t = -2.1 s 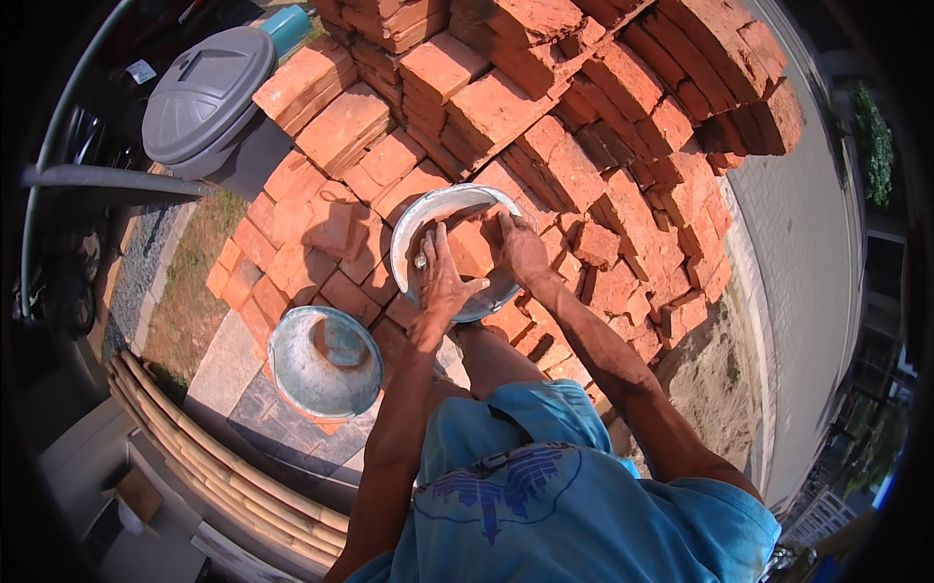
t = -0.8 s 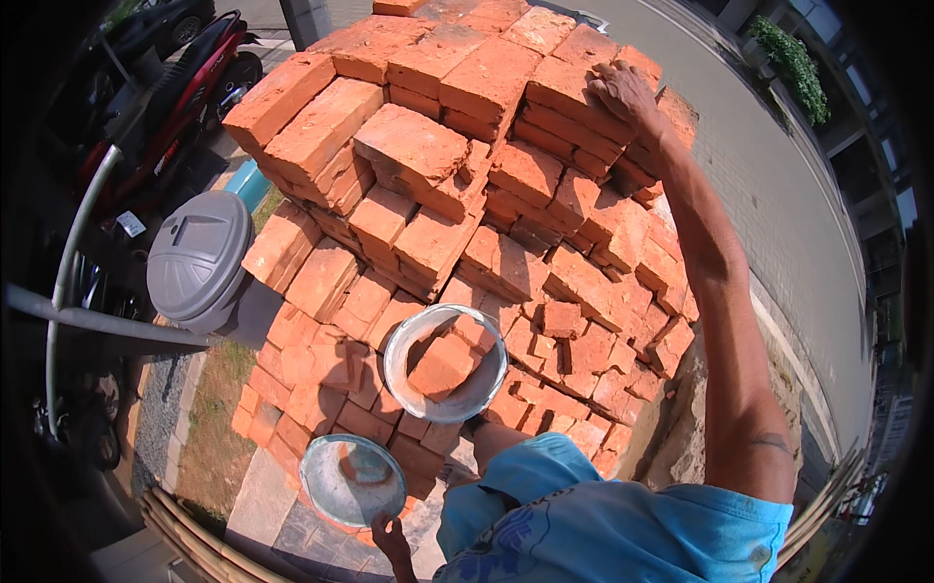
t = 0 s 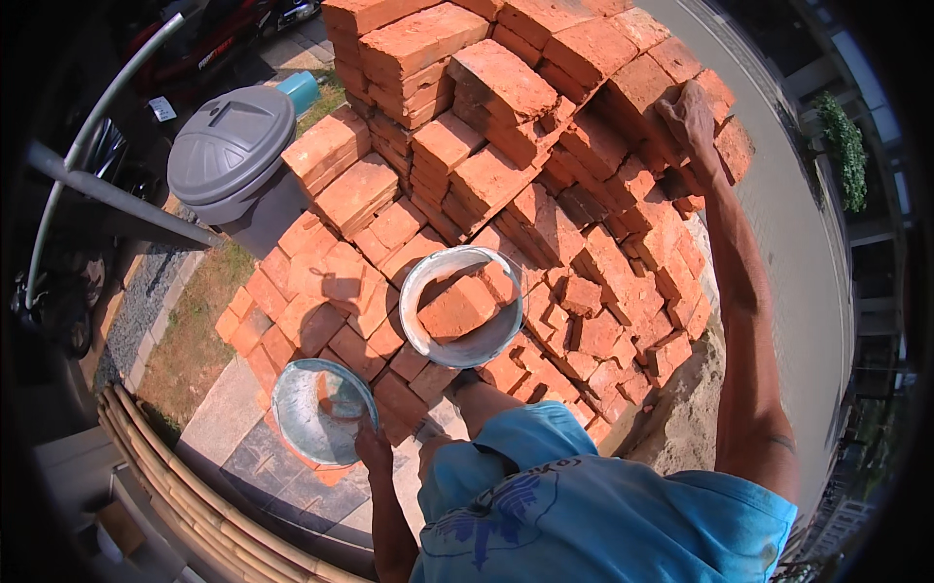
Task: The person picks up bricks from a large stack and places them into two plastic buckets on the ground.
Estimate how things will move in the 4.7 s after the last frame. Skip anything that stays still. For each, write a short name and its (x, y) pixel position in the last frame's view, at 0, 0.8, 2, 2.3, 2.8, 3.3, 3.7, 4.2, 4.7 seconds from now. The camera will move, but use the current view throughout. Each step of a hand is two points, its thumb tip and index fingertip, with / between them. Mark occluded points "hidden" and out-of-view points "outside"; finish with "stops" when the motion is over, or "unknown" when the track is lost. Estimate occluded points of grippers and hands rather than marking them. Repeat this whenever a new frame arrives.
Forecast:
blue-gray plastic bucket: (324, 412) (355, 397) (374, 392) stops
orange clay brick: (644, 96) (628, 131) (406, 388) (384, 384) (390, 375) stops
orange clay brick: hidden hidden hidden hidden (649, 121) (633, 107) (632, 111) (624, 130) (625, 161)
left hand: (378, 432)/(364, 419) (400, 439)/(367, 428) (378, 432)/(367, 426) (379, 438)/(365, 433) (380, 438)/(363, 433) (373, 445)/(357, 439) (372, 447)/(358, 439) stops
right hand: (656, 100)/(675, 95) (640, 140)/(645, 120) (423, 388)/(395, 366) (389, 392)/(382, 377) (405, 351)/(390, 339) (653, 149)/(662, 103) (650, 141)/(658, 94) (646, 161)/(663, 131) (650, 169)/(652, 151)

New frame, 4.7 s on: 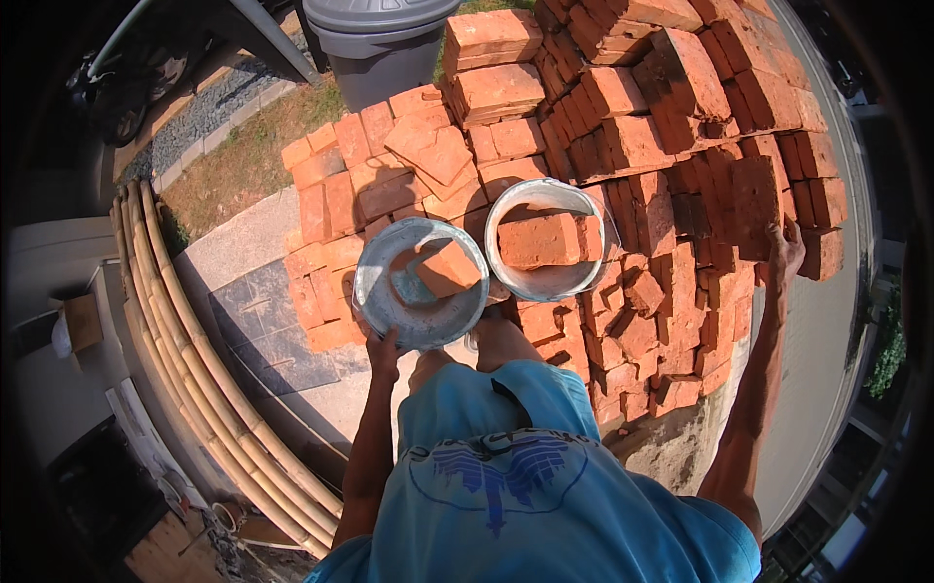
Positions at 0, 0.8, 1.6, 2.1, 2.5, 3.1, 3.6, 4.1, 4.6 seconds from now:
blue-gray plastic bucket: (420, 283) (428, 280) (416, 279) (404, 281) (402, 284) stops
orange clay brick: (756, 206) (423, 286) (436, 282) stops
left hand: (395, 328)/(385, 317) (400, 322)/(388, 306) (388, 329)/(369, 308) (377, 330)/(368, 314) stops
right hand: (772, 225)/(779, 213) (434, 302)/(432, 282) (672, 231)/(682, 208) (823, 258)/(813, 263) (832, 254)/(832, 269) (832, 248)/(838, 255) (831, 247)/(837, 258) (831, 244)/(834, 261) (843, 257)/(841, 270)

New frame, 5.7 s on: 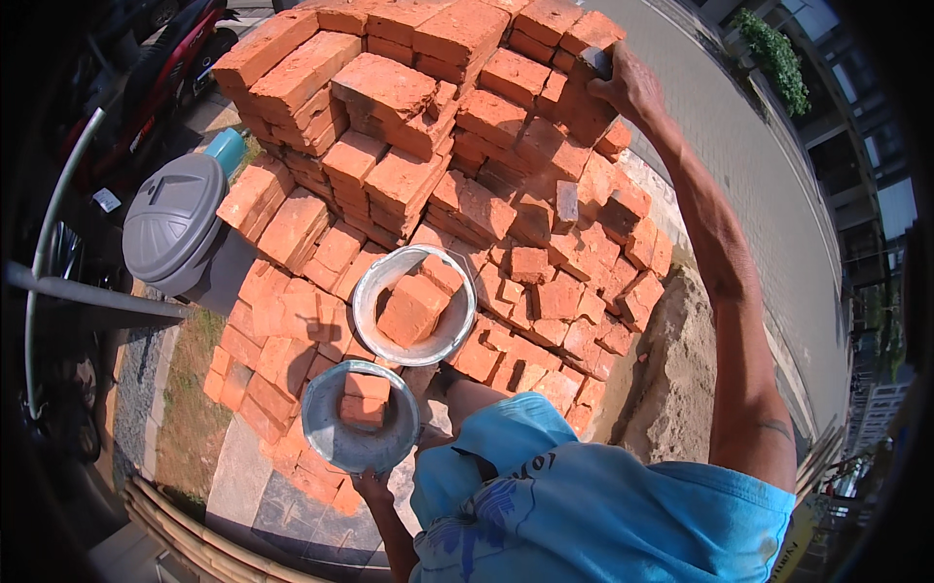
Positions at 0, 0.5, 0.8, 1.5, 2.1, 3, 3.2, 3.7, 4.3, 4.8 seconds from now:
brick with dark gray burnt end: (587, 96) (610, 242) (591, 367) (462, 417) (350, 430) (350, 429) (354, 431) stops
left hand: (374, 469)/(358, 459) (364, 459)/(358, 449) (362, 455)/(362, 449) (353, 452)/(349, 444) (351, 454)/(357, 446) (355, 445)/(353, 437) (355, 447)/(359, 441) (344, 461)/(345, 456) (351, 464)/(349, 459) (343, 464)/(351, 460)
right hand: (596, 82)/(613, 61) (619, 228)/(643, 207) (596, 356)/(614, 335) (482, 418)/(491, 379) (361, 440)/(350, 423) (366, 428)/(333, 400) (382, 433)/(346, 408) (465, 311)/(456, 283) (604, 93)/(621, 86) (602, 35)/(614, 25)

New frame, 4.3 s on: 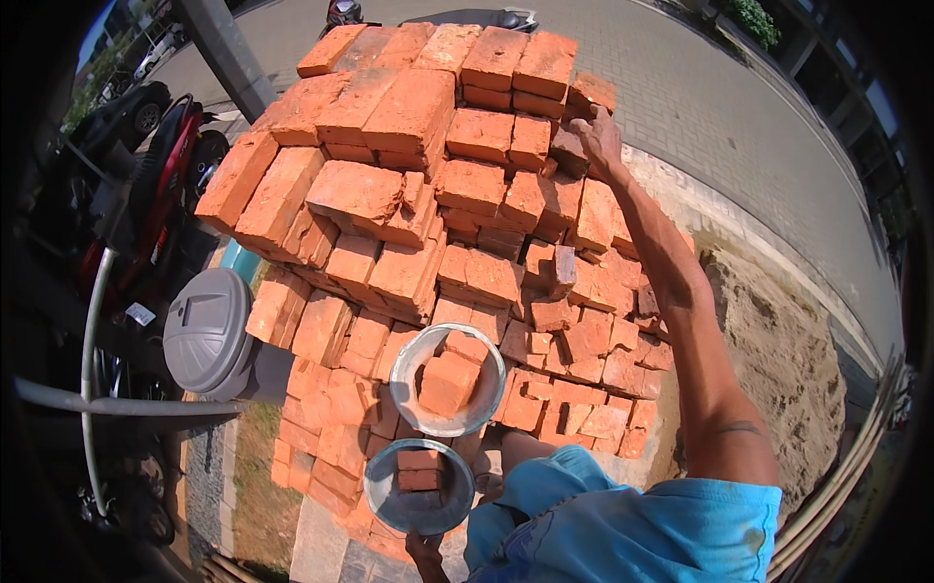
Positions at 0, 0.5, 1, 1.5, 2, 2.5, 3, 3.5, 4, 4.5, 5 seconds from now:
orange clay brick: (546, 63) (546, 63) (551, 70) (556, 81) (561, 85) (549, 103) (495, 184) (369, 492) (380, 504) (386, 485) (384, 477)
right hand: (576, 121)/(592, 105) (556, 56)/(565, 40) (550, 41)/(561, 34) (574, 45)/(587, 54) (596, 66)/(600, 76) (583, 65)/(594, 59) (511, 136)/(518, 110) (399, 475)/(363, 465) (400, 492)/(384, 488) (398, 455)/(369, 459) (545, 261)/(532, 241)

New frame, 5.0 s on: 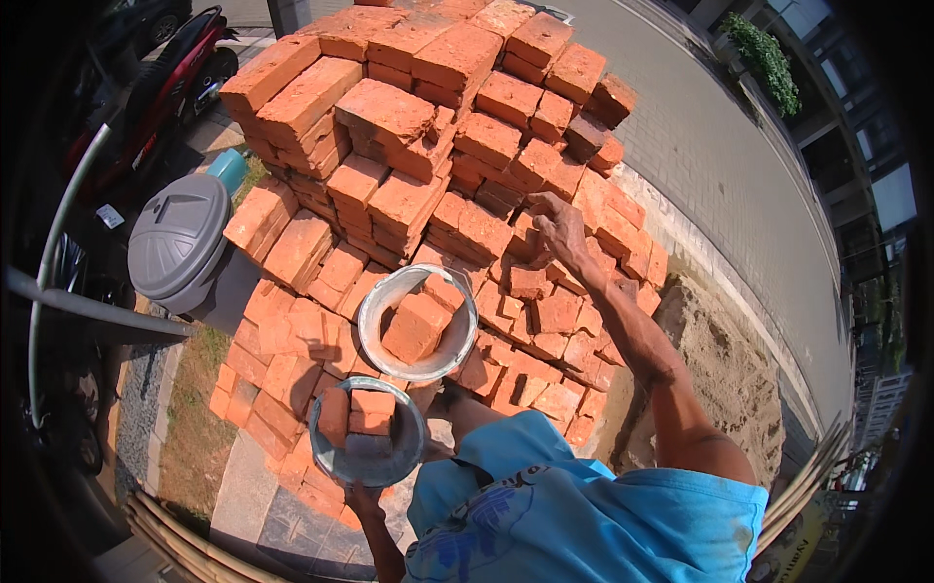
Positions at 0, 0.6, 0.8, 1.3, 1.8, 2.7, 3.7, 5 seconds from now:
orange clay brick: (576, 71) (576, 71) (576, 71) (577, 72) (577, 72) (611, 87) (422, 453) (405, 438)
right hand: (542, 220)/(533, 199) (605, 110)/(611, 110) (583, 89)/(586, 104) (587, 72)/(591, 82) (584, 69)/(586, 79) (633, 101)/(630, 84) (449, 428)/(428, 430) (412, 405)/(400, 407)

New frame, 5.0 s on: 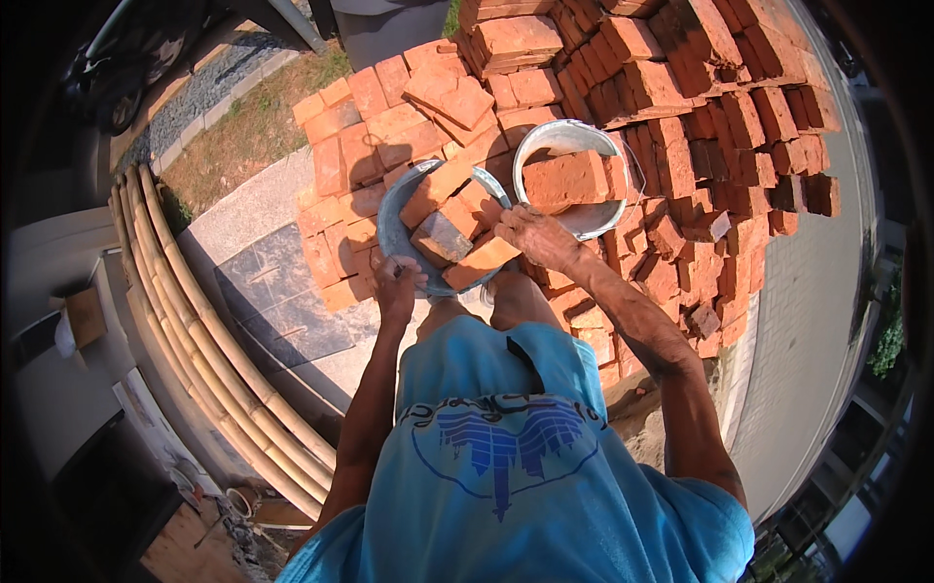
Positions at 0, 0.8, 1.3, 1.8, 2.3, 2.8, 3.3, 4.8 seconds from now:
blue-gray plastic bucket: (444, 229) (443, 226) (444, 228) (446, 227) (442, 227) (445, 188) (440, 228) (447, 227)
orange clay brick: (482, 261) (485, 259) (487, 260) (528, 265) (545, 230) (415, 230) (328, 292) (440, 280)
left hand: (412, 266)/(409, 263) (445, 243)/(453, 246) (440, 233)/(448, 239) (449, 232)/(447, 237) (434, 242)/(441, 241) (384, 285)/(398, 250) (343, 325)/(328, 307) (422, 311)/(415, 274)
right hand: (519, 237)/(508, 230) (503, 250)/(491, 243) (514, 253)/(504, 245) (573, 291)/(568, 252) (579, 253)/(590, 221) (487, 242)/(483, 217) (454, 293)/(452, 264) (479, 244)/(476, 241)

